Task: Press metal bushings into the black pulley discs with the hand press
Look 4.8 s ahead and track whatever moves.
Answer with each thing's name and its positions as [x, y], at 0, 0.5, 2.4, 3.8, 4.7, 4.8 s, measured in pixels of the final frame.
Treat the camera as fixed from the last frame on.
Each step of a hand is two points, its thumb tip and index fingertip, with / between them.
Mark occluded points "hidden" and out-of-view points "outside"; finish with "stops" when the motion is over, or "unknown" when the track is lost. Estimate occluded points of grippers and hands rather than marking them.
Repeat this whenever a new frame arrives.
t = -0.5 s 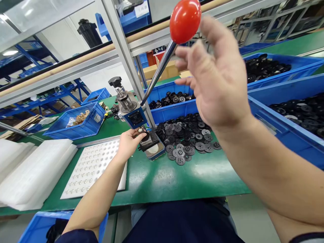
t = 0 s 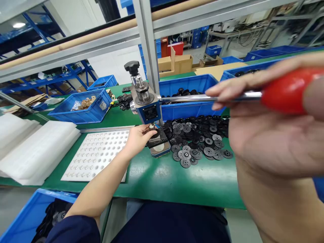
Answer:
press lever with red knob: [238, 97] [219, 126] [190, 135] [178, 65] stops
black pulley assembly with bushing: [151, 128] [151, 130] [151, 131] [162, 162] [166, 175] [167, 175]
left hand: [156, 132]/[156, 129] [157, 131]/[157, 129] [159, 131]/[154, 130] [157, 162]/[156, 157] [162, 173]/[164, 173] [162, 173]/[165, 173]

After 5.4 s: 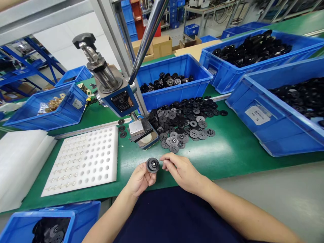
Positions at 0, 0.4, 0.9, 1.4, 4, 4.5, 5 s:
press lever with red knob: [148, 37] [148, 37] [197, 103] [170, 118] [152, 0] stops
black pulley assembly with bushing: [153, 165] [126, 138] [133, 122] [133, 121] hidden hidden hidden
left hand: [148, 162]/[152, 173] [131, 140]/[127, 137] [139, 122]/[133, 127] [141, 121]/[132, 129] [147, 172]/[152, 160] unknown
right hand: [165, 161]/[161, 162] [192, 92]/[181, 69] unknown

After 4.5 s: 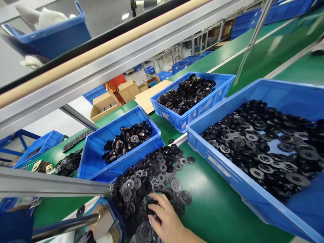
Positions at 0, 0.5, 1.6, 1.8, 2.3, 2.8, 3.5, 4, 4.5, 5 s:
black perforated pulley disc: [153, 205] [152, 219] outside outside outside outside outside [143, 241] outside outside
right hand: [152, 217]/[147, 211] [144, 224]/[147, 217] outside outside outside outside outside outside/[142, 235] outside outside

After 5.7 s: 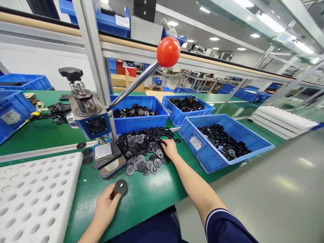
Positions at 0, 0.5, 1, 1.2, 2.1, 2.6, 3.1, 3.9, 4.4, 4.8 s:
black perforated pulley disc: [120, 188] [122, 186] [120, 186] [120, 188] [119, 188] [121, 193] [121, 198] [118, 200] [117, 198] [93, 175]
small metal bushing: [122, 186] [122, 185] [121, 185] [121, 186] [119, 187] [121, 193] [123, 198] [118, 200] [118, 197] [113, 177]
small black pulley disc: hidden hidden [169, 154] [165, 152] [134, 188] [136, 183] [124, 197] [119, 198] [119, 196] [94, 172]
left hand: [122, 190]/[122, 188] [122, 189]/[122, 191] [122, 190]/[123, 187] [121, 189]/[122, 187] [121, 190]/[121, 187] [121, 198]/[123, 196] [122, 198]/[127, 193] [121, 199]/[125, 195] [122, 198]/[122, 198] [94, 187]/[88, 180]
right hand: [161, 143]/[162, 140] [160, 147]/[158, 144] [167, 154]/[167, 151] [162, 153]/[163, 148] [133, 190]/[134, 180] [132, 188]/[133, 180] [121, 203]/[120, 191] [117, 206]/[118, 192] [114, 206]/[117, 188] [135, 187]/[133, 184]

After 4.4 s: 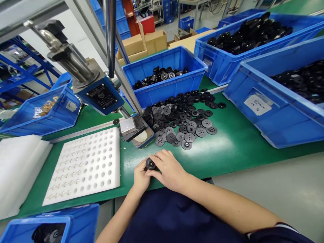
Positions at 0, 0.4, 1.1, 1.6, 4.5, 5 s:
press lever with red knob: [110, 37] [110, 37] [110, 37] outside hidden [159, 113]
black perforated pulley disc: [150, 165] [125, 147] [122, 119] [122, 120] [128, 122] [123, 123]
small metal bushing: [151, 164] [141, 149] [121, 116] [122, 117] hidden hidden
small black pulley disc: [151, 163] [125, 145] [122, 120] [123, 122] [129, 123] [124, 125]
left hand: [154, 165]/[155, 165] [127, 157]/[123, 151] [129, 120]/[129, 118] [128, 121]/[129, 118] [134, 119]/[131, 119] [130, 119]/[126, 122]
right hand: [148, 171]/[147, 158] [166, 157]/[164, 155] [167, 136]/[164, 133] unknown

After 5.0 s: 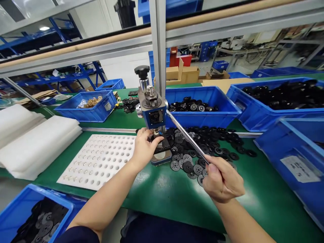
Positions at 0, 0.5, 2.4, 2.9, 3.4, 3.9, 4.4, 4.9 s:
press lever with red knob: [190, 140] [196, 83] stops
black perforated pulley disc: [154, 136] [151, 175] hidden hidden hidden hidden hidden hidden
small black pulley disc: [154, 138] [152, 174] hidden hidden hidden hidden hidden hidden
black perforated pulley disc: hidden hidden [196, 167] [211, 162] [201, 167] [175, 189] [175, 188] [171, 189]
small metal bushing: hidden hidden [92, 164] [94, 162] [122, 166] [172, 194] [173, 194] [170, 194]
left hand: [161, 135]/[157, 136] [146, 169]/[149, 173] [95, 163]/[95, 163] [95, 162]/[96, 164] [118, 161]/[118, 164] [177, 205]/[177, 197] [175, 203]/[176, 196] [174, 203]/[173, 199]
right hand: [213, 165]/[208, 158] [200, 185]/[202, 155] [188, 168]/[191, 158] [205, 156]/[205, 160] [197, 166]/[197, 163] [175, 192]/[170, 186] [178, 194]/[172, 184] [175, 195]/[167, 186]

